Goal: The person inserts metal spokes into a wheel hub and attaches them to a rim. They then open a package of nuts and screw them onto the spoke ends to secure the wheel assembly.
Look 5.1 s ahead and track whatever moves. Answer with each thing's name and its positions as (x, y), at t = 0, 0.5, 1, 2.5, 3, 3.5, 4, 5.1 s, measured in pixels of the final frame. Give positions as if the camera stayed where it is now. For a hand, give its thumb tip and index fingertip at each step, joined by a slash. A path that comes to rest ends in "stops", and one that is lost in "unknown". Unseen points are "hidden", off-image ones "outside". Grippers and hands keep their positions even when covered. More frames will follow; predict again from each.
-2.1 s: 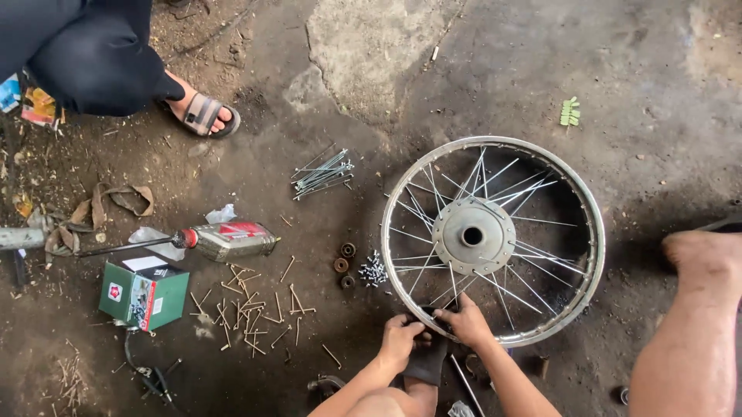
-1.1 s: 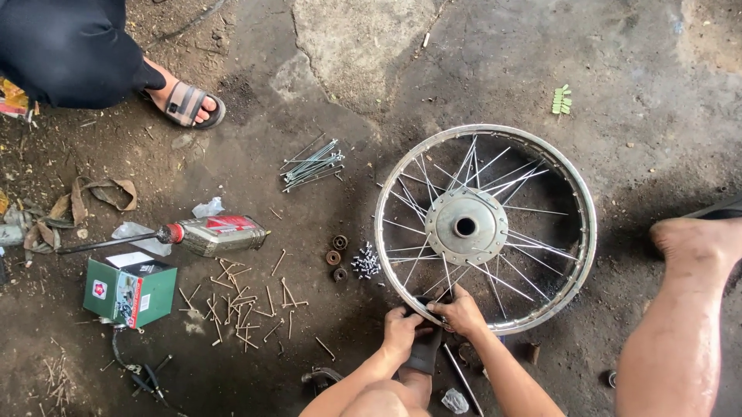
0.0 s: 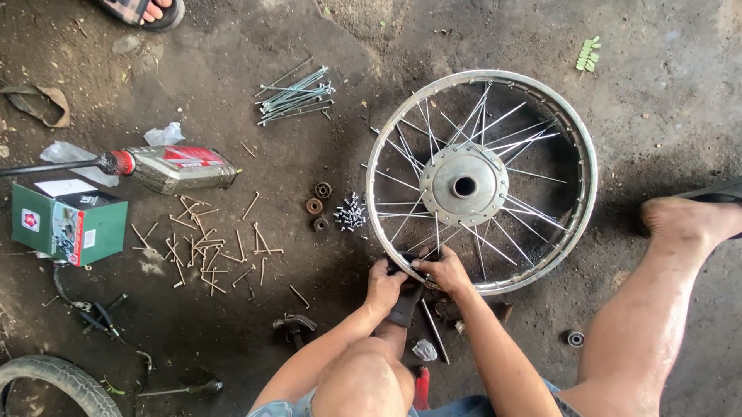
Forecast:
spoked metal wheel (rim and hub): (480, 183) (482, 182) (478, 182) (465, 188) (474, 194) (467, 177) stops
left hand: (408, 273)/(405, 264) (409, 274)/(407, 264) (408, 274)/(407, 264) (403, 267)/(401, 264) (405, 268)/(405, 262) (399, 278)/(400, 277) (402, 273)/(400, 268) (402, 276)/(404, 280)

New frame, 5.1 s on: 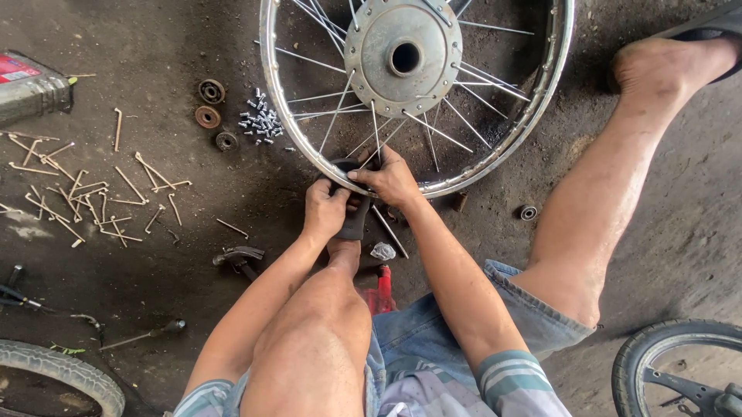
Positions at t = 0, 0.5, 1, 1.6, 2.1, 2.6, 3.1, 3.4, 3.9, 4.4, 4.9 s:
spoked metal wheel (rim and hub): (415, 52) (419, 53) (418, 54) (421, 55) (404, 56) (401, 57) (415, 53) (421, 53) (423, 56) (416, 47) (402, 59)
left hand: (348, 188)/(351, 192) (343, 190)/(350, 193) (346, 192)/(352, 193) (353, 181)/(349, 177) (357, 174)/(352, 155) (349, 172)/(355, 158) (364, 170)/(362, 156) (363, 171)/(366, 165) (361, 177)/(365, 164) (340, 166)/(341, 164) (264, 155)/(254, 155)
right hand: (349, 178)/(359, 162) (353, 180)/(363, 161) (352, 180)/(362, 156) (365, 178)/(375, 149) (383, 174)/(380, 167) (387, 173)/(384, 167) (388, 180)/(390, 166) (385, 190)/(390, 175) (386, 183)/(387, 170) (379, 189)/(384, 178) (367, 177)/(374, 176)

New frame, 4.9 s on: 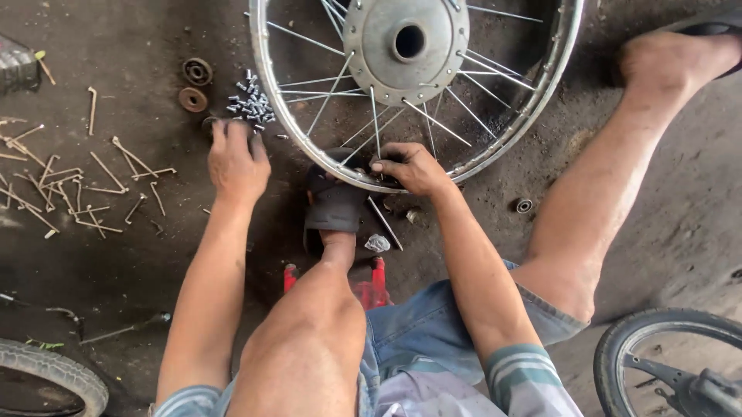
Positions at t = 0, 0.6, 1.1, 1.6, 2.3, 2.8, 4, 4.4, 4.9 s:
spoked metal wheel (rim and hub): (415, 42) (423, 48) (423, 47) (418, 37) (428, 33) (426, 39) stops
left hand: (260, 138)/(250, 137) (365, 216)/(373, 205) (366, 206)/(371, 180) (364, 192)/(369, 194) (324, 176)/(323, 176) (333, 175)/(328, 168) (333, 175)/(334, 199) (336, 179)/(333, 180) (328, 179)/(327, 183)
right hand: (370, 168)/(377, 166) (373, 162)/(377, 163) (372, 165)/(375, 167) (370, 165)/(372, 161) (336, 149)/(340, 153) (337, 149)/(341, 152) (333, 154)/(337, 155) (334, 158)/(337, 157) (338, 165)/(339, 161)

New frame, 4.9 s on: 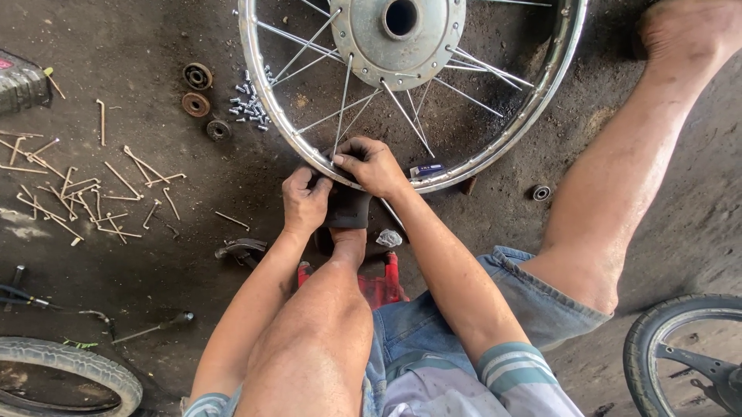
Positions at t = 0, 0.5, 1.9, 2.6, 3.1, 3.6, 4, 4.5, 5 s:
spoked metal wheel (rim and hub): (410, 23) (413, 24) (405, 28) (405, 26) (408, 29) (407, 26) (399, 24) (398, 25) (393, 22)
left hand: (327, 178)/(326, 181) (330, 181)/(328, 183) (329, 163)/(352, 142) (334, 162)/(345, 146) (349, 170)/(340, 149) (348, 169)/(341, 152) (347, 166)/(343, 145) stops
right hand: (335, 162)/(337, 159) (332, 161)/(340, 161) (347, 163)/(334, 173) (365, 164)/(328, 169) (362, 176)/(319, 196) (404, 63)/(398, 68) (454, 142)/(452, 136) (534, 57)/(518, 61) (497, 114)/(507, 106)

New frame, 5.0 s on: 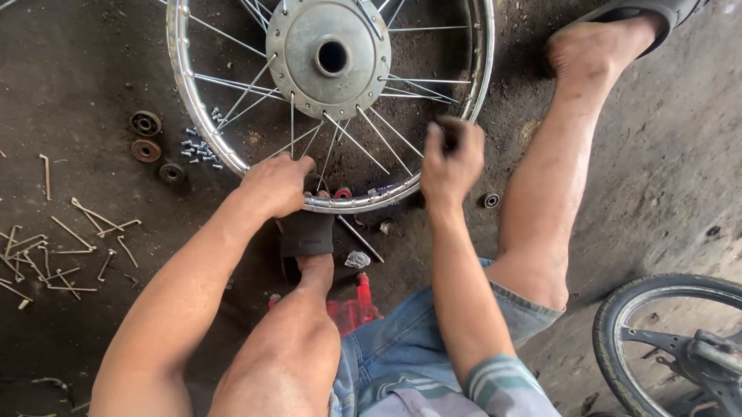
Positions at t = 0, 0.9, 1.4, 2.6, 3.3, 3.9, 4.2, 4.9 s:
spoked metal wheel (rim and hub): (332, 60) (330, 61) (331, 58) (329, 58) (344, 57) (362, 52) (359, 55) (322, 50)
left hand: (307, 195)/(305, 172) (293, 195)/(297, 183) (296, 181)/(301, 172) (324, 184)/(326, 174) (311, 181)/(316, 215) (205, 83)/(164, 71) (214, 2)/(203, 27) (246, 156)/(218, 172)
right hand: (434, 127)/(441, 119) (485, 75)/(499, 56) (398, 92)/(403, 95) (352, 165)/(352, 156) (337, 164)/(338, 163) (341, 177)/(345, 171) (359, 180)/(360, 172) (347, 170)/(352, 162)

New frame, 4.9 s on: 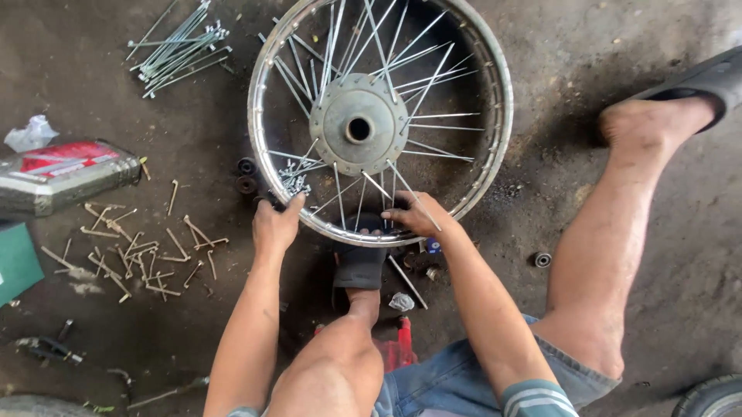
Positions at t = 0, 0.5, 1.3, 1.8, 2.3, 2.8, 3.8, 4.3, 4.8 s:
spoked metal wheel (rim and hub): (377, 120) (361, 116) (377, 129) (357, 124) (365, 132) (384, 132) (376, 133) stops
left hand: (305, 198)/(279, 210) (247, 97)/(209, 75) (264, 68)/(249, 70) (242, 92)/(229, 97) unknown
right hand: (387, 217)/(392, 211) (384, 188)/(384, 194) (390, 190)/(389, 190) (386, 226)/(383, 218) (353, 240)/(352, 235) (336, 225)/(342, 224) (343, 227)/(347, 230) stops

